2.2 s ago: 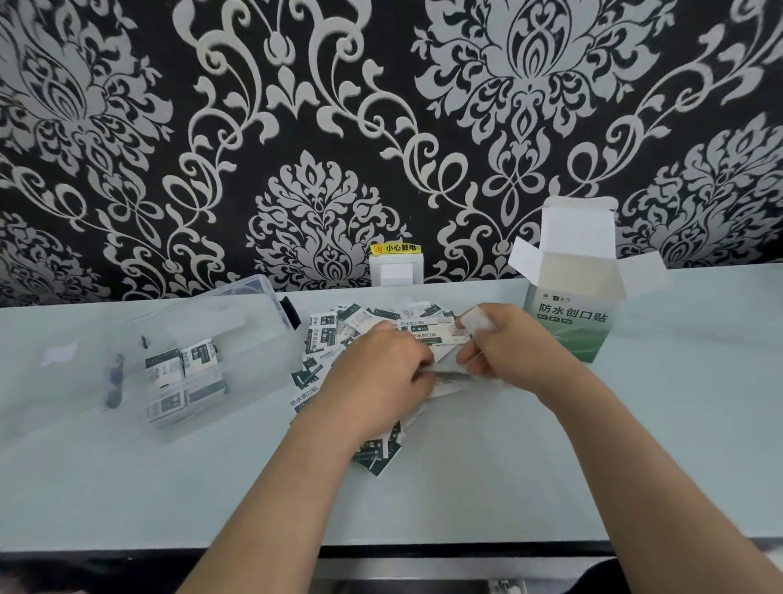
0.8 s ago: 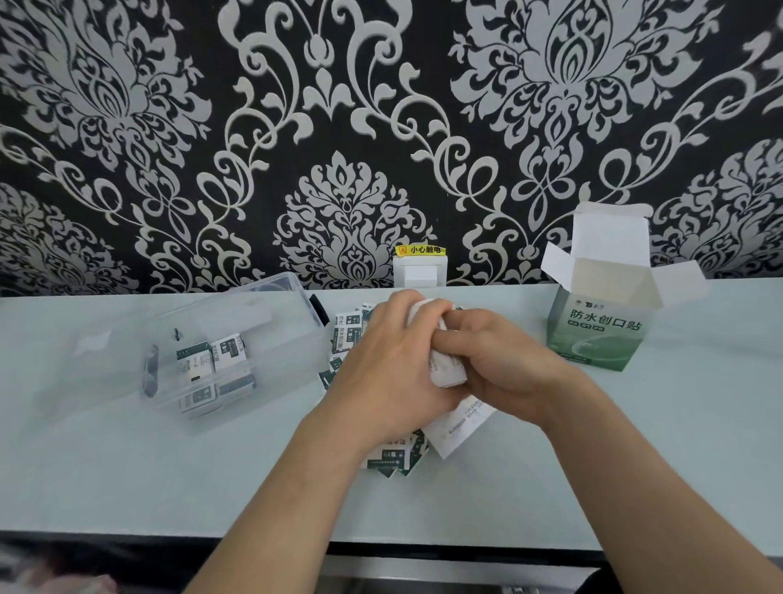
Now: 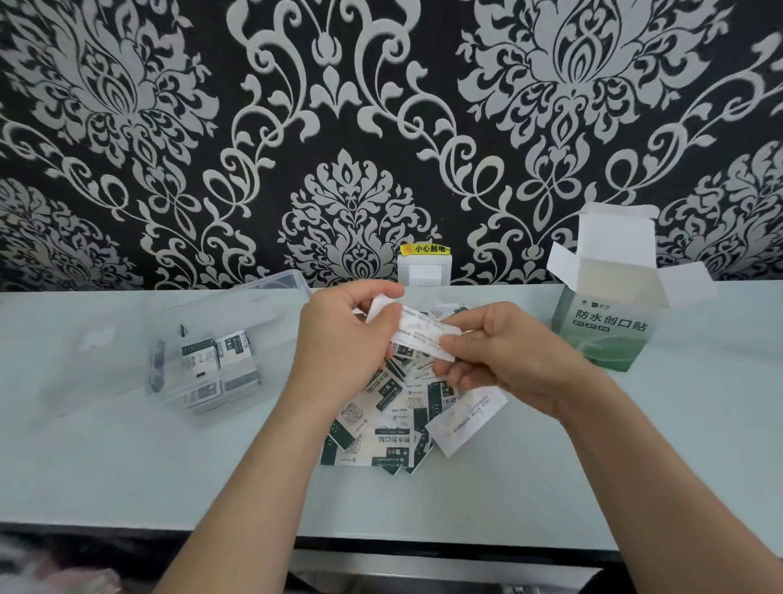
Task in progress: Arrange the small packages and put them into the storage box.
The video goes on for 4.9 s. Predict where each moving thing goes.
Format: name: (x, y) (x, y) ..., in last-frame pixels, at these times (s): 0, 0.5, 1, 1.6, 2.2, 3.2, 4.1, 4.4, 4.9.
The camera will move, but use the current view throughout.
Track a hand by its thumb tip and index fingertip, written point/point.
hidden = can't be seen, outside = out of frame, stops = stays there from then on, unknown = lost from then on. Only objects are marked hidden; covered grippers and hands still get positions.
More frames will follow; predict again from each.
stack of green and white bandage packets: (415, 328) (392, 304) (383, 329) (364, 337) (252, 281) (256, 347) (262, 340) stops
left hand: (394, 302)/(407, 286) (408, 311)/(397, 237) (384, 294)/(387, 299) (337, 286)/(343, 306) (236, 245)/(234, 269) (193, 350)/(232, 368) (372, 397)/(371, 362) (363, 392)/(374, 337) (369, 373)/(365, 353)
right hand: (435, 345)/(420, 345) (421, 344)/(394, 337) (372, 334)/(392, 346) (357, 320)/(363, 331) (230, 300)/(245, 275) (265, 354)/(268, 335) (395, 365)/(384, 343) (438, 431)/(411, 370) (470, 432)/(455, 389)

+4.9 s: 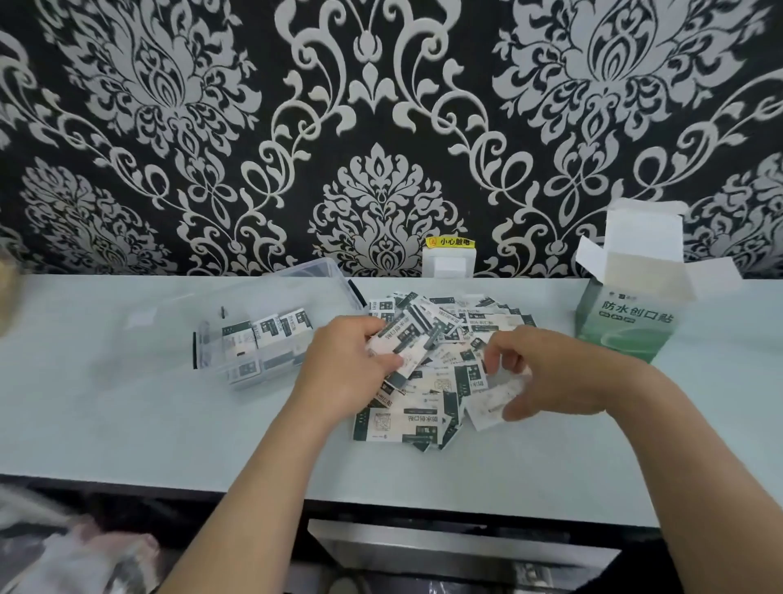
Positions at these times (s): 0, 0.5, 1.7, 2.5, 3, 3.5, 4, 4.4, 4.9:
stack of green and white bandage packets: (399, 343) (409, 325) (452, 324) (472, 333) (435, 324) (430, 340) (442, 336) (484, 318) (448, 320)
left hand: (401, 356)/(397, 338) (404, 328)/(407, 337) (454, 319)/(441, 309) (406, 397)/(403, 390) (423, 318)/(438, 306) (425, 331)/(425, 321) (418, 337)/(424, 312) (416, 425)/(429, 381) (413, 328)/(406, 307)
right hand: (498, 415)/(484, 374) (487, 342)/(478, 339) (453, 286)/(422, 284) (445, 305)/(430, 325) (414, 297)/(391, 307) (424, 304)/(397, 317) (432, 298)/(409, 307) (471, 278)/(451, 297) (429, 279)/(409, 304)

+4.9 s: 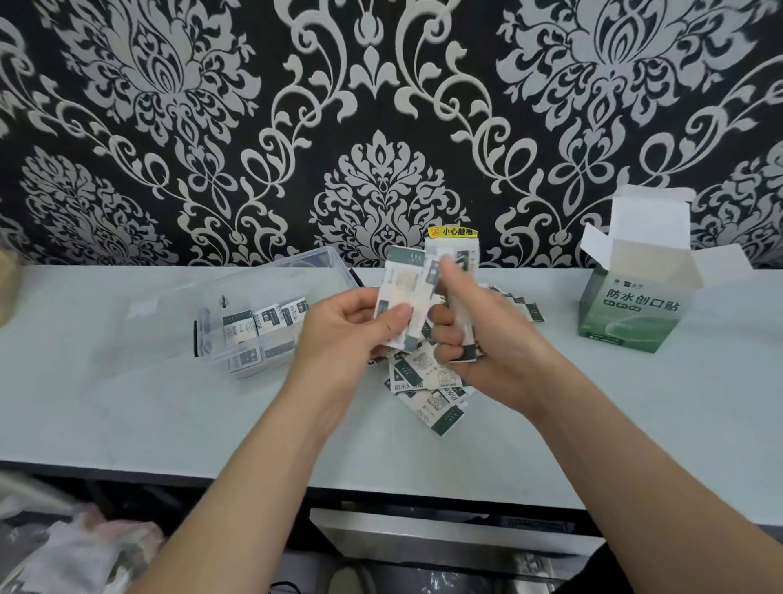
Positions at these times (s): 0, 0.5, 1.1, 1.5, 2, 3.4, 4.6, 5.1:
stack of green and white bandage packets: (450, 306) (444, 348) (435, 320) (420, 330) (414, 319) (308, 283) (306, 317) (312, 317)
left hand: (414, 314)/(408, 294) (483, 408)/(476, 264) (462, 370)/(446, 275) (426, 294)/(434, 301) (392, 271)/(392, 310) (256, 232)/(282, 276) (279, 321)/(305, 317) (281, 319)/(310, 315)
right hand: (430, 264)/(410, 290) (415, 328)/(402, 336) (416, 329)/(420, 325) (425, 362)/(402, 362) (407, 291)/(416, 305) (307, 317)/(333, 309) (317, 308)/(317, 315) (326, 302)/(328, 314)

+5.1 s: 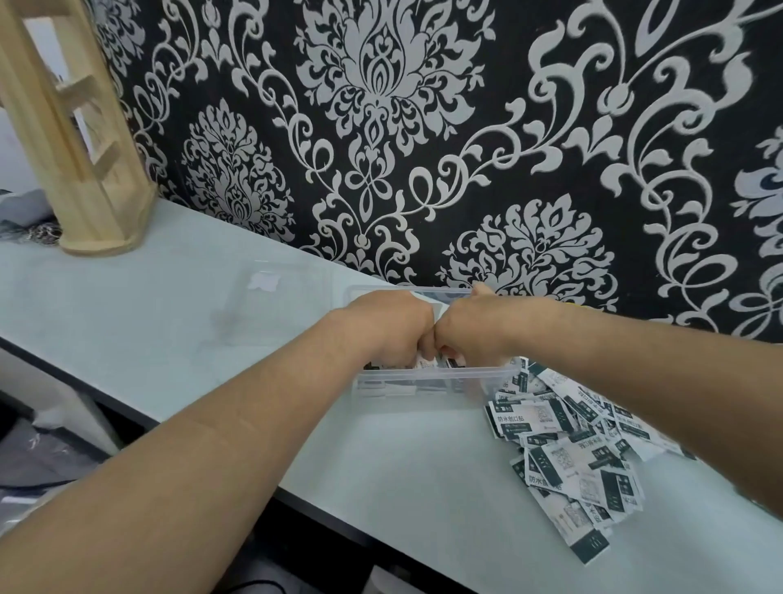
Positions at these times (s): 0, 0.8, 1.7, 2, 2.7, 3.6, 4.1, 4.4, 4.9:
stack of green and white bandage packets: (438, 358) (454, 345) stops
stack of green and white bandage packets: hidden hidden (621, 386) (630, 387) (646, 391) (617, 420) (609, 468) (629, 449) (649, 417)
left hand: (411, 350)/(437, 355) (589, 459)/(587, 426) (616, 405)/(622, 404) (591, 368)/(605, 394) (637, 404)/(545, 427) (605, 411)/(597, 442) (645, 536)/(682, 405) (650, 520)/(670, 378) (597, 468)/(591, 397)
right hand: (458, 347)/(453, 359) (588, 450)/(590, 432) (641, 389)/(612, 371) (634, 378)/(621, 368) (647, 377)/(609, 365) (589, 381)/(563, 398) (565, 431)/(541, 406) (585, 412)/(576, 416) (630, 425)/(627, 437)

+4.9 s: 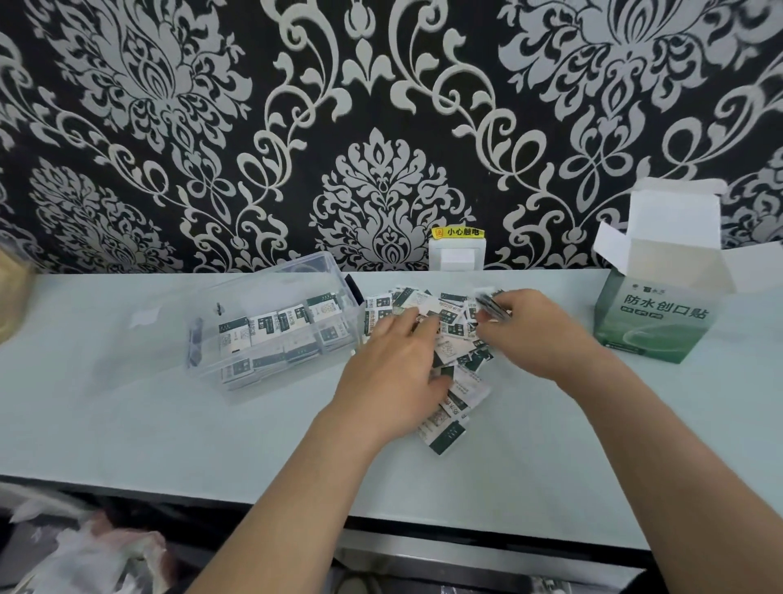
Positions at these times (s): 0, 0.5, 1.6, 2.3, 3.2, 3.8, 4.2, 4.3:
stack of green and white bandage packets: (492, 307) (479, 329) (455, 317) (531, 307) (538, 311) (479, 297) (435, 340) (419, 324)
left hand: (450, 370)/(439, 309) (423, 360)/(435, 327) (462, 300)/(455, 282) (436, 326)/(453, 310) (470, 319)/(440, 286) (475, 304)/(483, 300) (469, 391)/(459, 266) (448, 372)/(434, 267)
right hand: (478, 321)/(480, 332) (456, 365)/(478, 345) (435, 344)/(416, 324) (512, 300)/(507, 281) (523, 304)/(528, 259) (465, 262)/(455, 248) (408, 321)/(393, 320) (388, 327)/(382, 321)

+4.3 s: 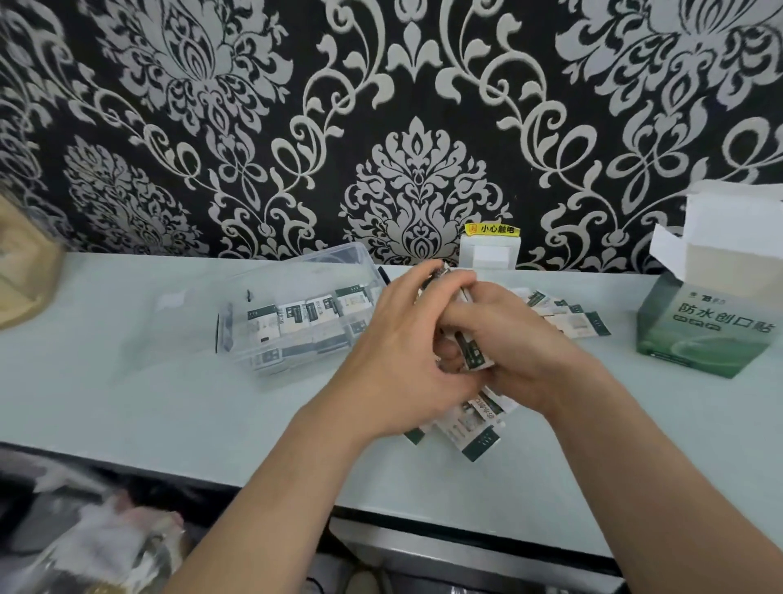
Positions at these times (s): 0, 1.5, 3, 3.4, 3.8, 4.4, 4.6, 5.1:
stack of green and white bandage packets: (461, 322) (465, 303) (448, 327) (426, 350) (341, 325) (277, 300) (297, 304) (280, 308)
left hand: (490, 374)/(481, 264) (423, 338)/(416, 344) (483, 391)/(462, 283) (404, 316)/(414, 311) (340, 301)/(344, 296) (272, 267)/(276, 257) (284, 272)/(290, 261) (221, 279)/(245, 271)
right hand: (427, 324)/(422, 317) (451, 313)/(450, 292) (438, 356)/(412, 326) (410, 363)/(369, 340) (314, 344)/(342, 327) (254, 295)/(269, 293) (282, 300)/(291, 292) (272, 314)/(289, 306)

